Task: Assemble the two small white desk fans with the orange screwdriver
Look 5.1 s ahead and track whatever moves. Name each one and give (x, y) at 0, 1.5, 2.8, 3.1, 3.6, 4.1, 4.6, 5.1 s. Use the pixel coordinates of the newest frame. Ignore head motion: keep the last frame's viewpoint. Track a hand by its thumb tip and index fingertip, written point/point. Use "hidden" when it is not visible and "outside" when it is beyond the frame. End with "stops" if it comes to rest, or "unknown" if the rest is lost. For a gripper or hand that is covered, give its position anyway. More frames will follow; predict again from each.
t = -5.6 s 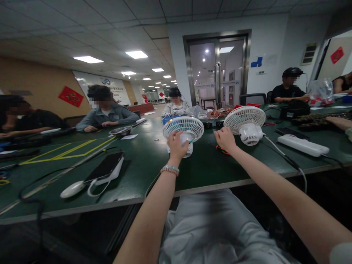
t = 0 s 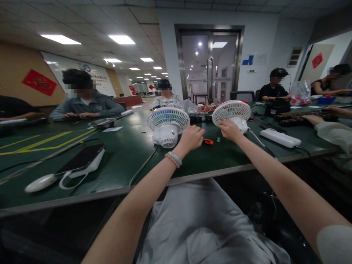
small white desk fan: (233, 117) (226, 119) stops
left hand: (202, 136)/(203, 132) (217, 140)/(220, 137) (219, 133)/(221, 131) stops
right hand: (221, 130)/(217, 127) (223, 132)/(232, 118) stops

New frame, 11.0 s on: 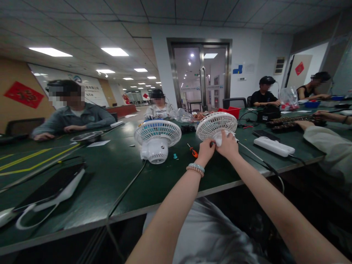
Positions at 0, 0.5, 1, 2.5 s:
left hand: (214, 145)/(216, 143) (214, 145)/(215, 142) (213, 145)/(214, 141) (207, 153)/(211, 153)
right hand: (217, 145)/(223, 131) (217, 145)/(221, 133) (217, 144)/(215, 143) (215, 143)/(216, 143)

